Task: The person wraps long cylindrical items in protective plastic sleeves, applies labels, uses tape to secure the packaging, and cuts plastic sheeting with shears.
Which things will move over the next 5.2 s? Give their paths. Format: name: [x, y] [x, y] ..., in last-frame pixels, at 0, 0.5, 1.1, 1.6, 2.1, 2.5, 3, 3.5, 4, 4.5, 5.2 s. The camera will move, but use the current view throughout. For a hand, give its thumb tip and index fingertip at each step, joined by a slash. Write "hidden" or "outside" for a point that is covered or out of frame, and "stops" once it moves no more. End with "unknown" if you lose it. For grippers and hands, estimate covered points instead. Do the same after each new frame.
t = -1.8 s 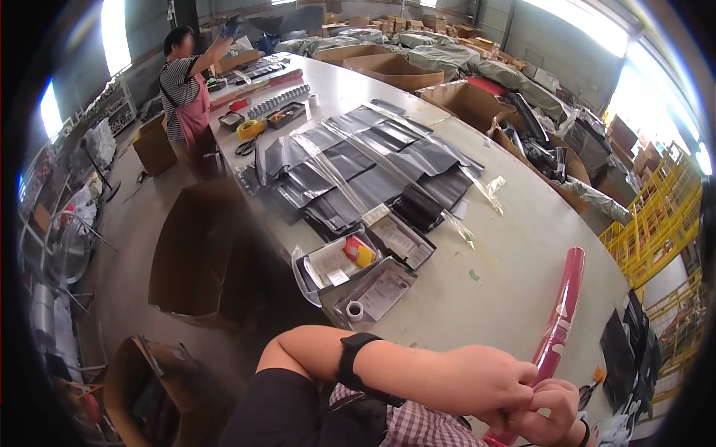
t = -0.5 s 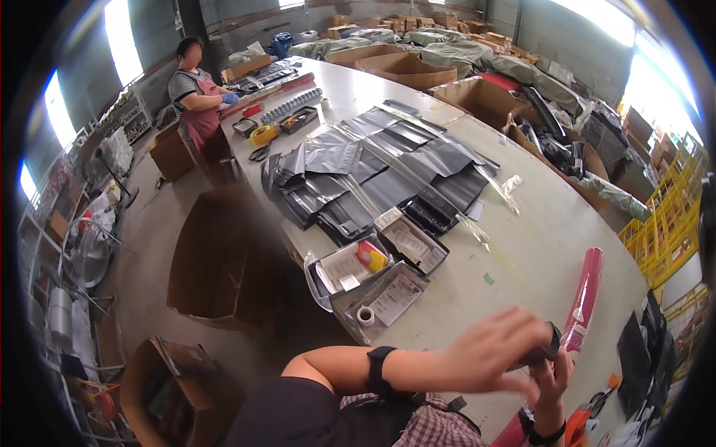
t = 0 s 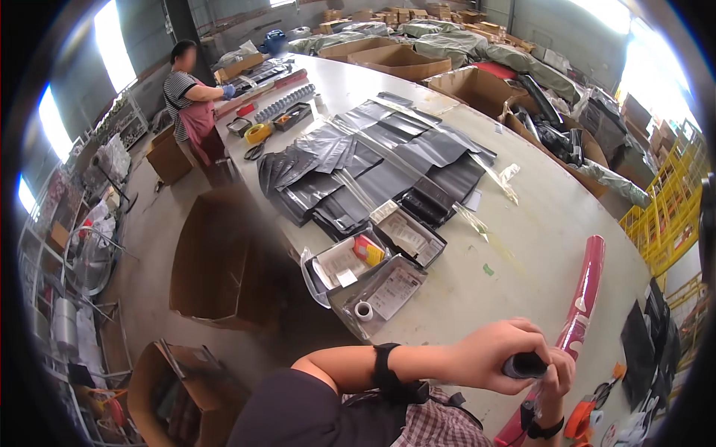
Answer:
red rolled mat: [573, 330] [573, 330] [573, 330] [573, 330] [608, 363] [627, 400] hidden hidden [689, 305] [692, 307] hidden
gray mat with black backing: [526, 364] [527, 413] [537, 345] [497, 347] [499, 343] [511, 321] [501, 325] stops
short clear plastic sleeve: [515, 365] [477, 361] [476, 357] hidden hidden hidden hidden hidden hidden hidden hidden
long clear plastic sleeve: [573, 330] [573, 330] [573, 330] [573, 330] [606, 362] [632, 402] hidden hidden hidden hidden hidden
strip of clear film: hidden hidden hidden hidden [492, 336] [503, 341] [523, 352] [560, 370] stops
left hand: [521, 381]/[538, 359] [510, 434]/[551, 397] [409, 366]/[410, 363] [267, 410]/[258, 399] [462, 368]/[475, 344] [502, 367]/[531, 332] unknown
right hand: [545, 363]/[544, 358] [519, 368]/[510, 337] [611, 316]/[594, 317] [523, 317]/[541, 310] [518, 417]/[548, 407] outside/[526, 437] unknown

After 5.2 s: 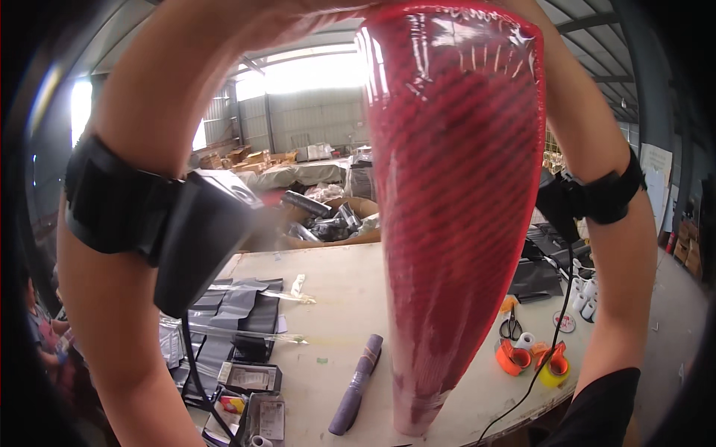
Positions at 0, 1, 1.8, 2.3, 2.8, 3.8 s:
red rolled mat: [447, 223] [448, 242] [437, 354] [422, 390] [419, 388] [408, 379]
long clear plastic sleeve: [447, 223] [430, 256] [403, 410] outside outside hidden
left hand: [602, 57]/[502, 14] [381, 93]/[398, 127] outside unknown
right hand: outside [453, 111]/[473, 49] [475, 302]/[460, 304] [422, 321]/[429, 328] [412, 362]/[438, 349] [432, 383]/[434, 374]

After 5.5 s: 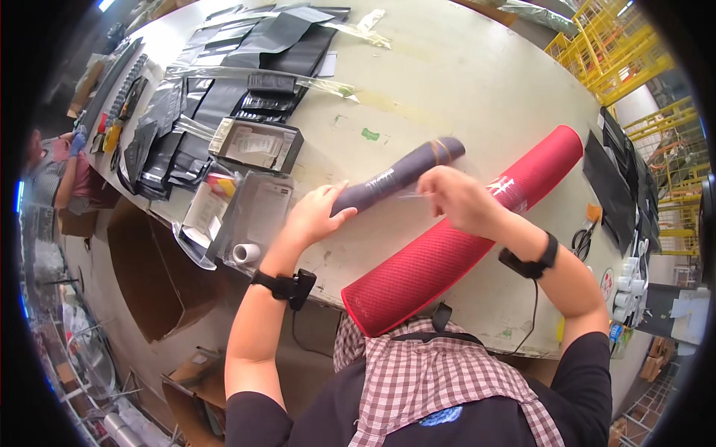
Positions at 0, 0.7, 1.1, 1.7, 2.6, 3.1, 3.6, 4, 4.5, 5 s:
red rolled mat: [461, 238] [461, 238] [461, 238] [461, 238] [496, 255] [485, 234] [436, 255] [437, 284] [447, 284] [440, 262]
gray mat with black backing: [386, 182] [415, 187] [404, 139] [437, 139] [428, 132] [435, 160] [429, 192] [435, 209] [439, 224] [434, 216]
strip of clear film: [407, 194] [550, 291] hidden hidden hidden hidden hidden hidden hidden hidden
left hand: [353, 212]/[347, 180] [375, 197]/[366, 157] [378, 145]/[357, 127] [400, 160]/[427, 148] [456, 197]/[458, 167] [399, 284]/[404, 259] [414, 303]/[419, 293] [417, 318]/[419, 310] [429, 303]/[428, 295] [400, 260]/[395, 232]
right hand: [435, 195]/[435, 191] [616, 414]/[623, 399] [442, 397]/[441, 400] [485, 337]/[489, 326] [458, 288]/[427, 285] [509, 254]/[480, 197] [439, 263]/[415, 218] [456, 288]/[429, 251] [458, 280]/[436, 254] [464, 260]/[455, 232]

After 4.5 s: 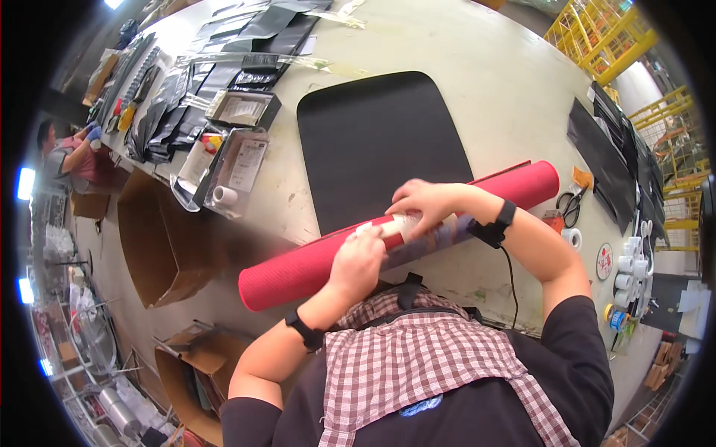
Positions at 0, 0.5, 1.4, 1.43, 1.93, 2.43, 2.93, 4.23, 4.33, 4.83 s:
red rolled mat: [397, 229] [389, 207] [409, 222] [410, 223] [415, 233] [409, 227] [400, 221] [401, 155] [402, 174] [396, 218]
gray mat with black backing: [383, 168] [379, 162] [381, 178] [383, 178] [386, 178] [387, 181] [383, 177] [395, 152] [398, 171] [391, 214]
small roll of stretch film: [571, 239] [571, 239] [571, 239] [571, 239] [571, 239] [571, 239] [571, 239] [571, 239] [571, 239] [579, 205]
left hand: [380, 250]/[378, 241] [351, 207]/[348, 182] [334, 282]/[341, 227] [335, 283]/[342, 228] [362, 280]/[350, 263] [347, 230]/[337, 227] [360, 263]/[349, 215] [370, 188]/[368, 139] [363, 211]/[359, 162] [363, 259]/[358, 203]
right hand: [412, 229]/[390, 204] [421, 212]/[402, 178] [469, 228]/[468, 204] [469, 225]/[471, 207] [471, 241]/[479, 222] [461, 215]/[460, 188] [453, 220]/[440, 185] [412, 182]/[406, 152] [483, 187]/[483, 181] [572, 201]/[571, 197]

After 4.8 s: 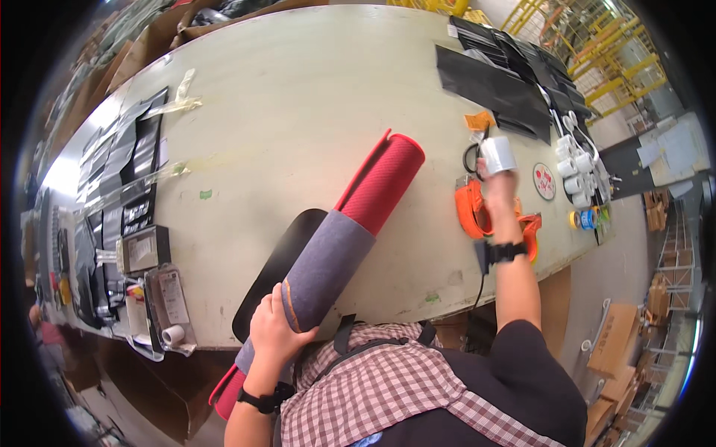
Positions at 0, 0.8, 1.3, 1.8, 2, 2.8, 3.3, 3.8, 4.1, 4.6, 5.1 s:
red rolled mat: [321, 272] [316, 297] [316, 297] [316, 297] [316, 297] [307, 301] [262, 249] [281, 290] [249, 274] [265, 296] [256, 270]
gray mat with black backing: [313, 274] [314, 301] [314, 301] [314, 301] [314, 301] [301, 295] [268, 243] [283, 289] [253, 268] [267, 295] [257, 266]
small roll of stretch film: [498, 154] [299, 258] [307, 258] [301, 261] [304, 258] [334, 308] [304, 277] [296, 272] [306, 288] [252, 264] [393, 319]
left hand: [313, 325]/[278, 281] [303, 276]/[301, 265] [307, 304]/[294, 300] [291, 272]/[294, 268] [294, 287]/[297, 285] [288, 289]/[288, 296] [249, 271]/[241, 248] [319, 332]/[275, 297] [254, 304]/[234, 264] [285, 328]/[238, 299] [266, 310]/[233, 281]
right hand: [490, 152]/[487, 148] [303, 250]/[299, 255] [305, 255]/[299, 261] [305, 257]/[300, 262] [307, 254]/[300, 260] [316, 295]/[309, 294] [295, 266]/[280, 268] [282, 268]/[267, 259] [286, 285]/[275, 285] [239, 268]/[230, 264] [375, 315]/[369, 313]

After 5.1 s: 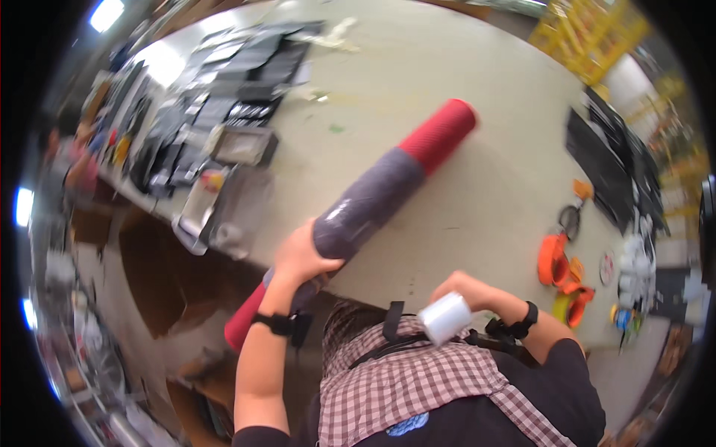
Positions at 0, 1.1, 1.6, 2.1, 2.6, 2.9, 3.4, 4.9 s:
red rolled mat: [350, 218] [461, 192] [360, 377] hidden hidden hidden hidden hidden
gray mat with black backing: [352, 216] [464, 188] [361, 373] hidden hidden hidden hidden hidden
small roll of stretch film: [444, 317] [579, 316] hidden hidden hidden hidden hidden hidden
black-handled shears: [572, 219] [552, 206] [583, 200] [271, 370] [229, 446] outside outside outside
left hand: [339, 259]/[317, 219] [405, 321]/[385, 266] outside/[373, 424] outside outside outside outside outside
right hand: [438, 305]/[433, 301] [560, 209]/[571, 208] [563, 192]/[559, 193] [261, 406]/[252, 400] outside outside outside outside

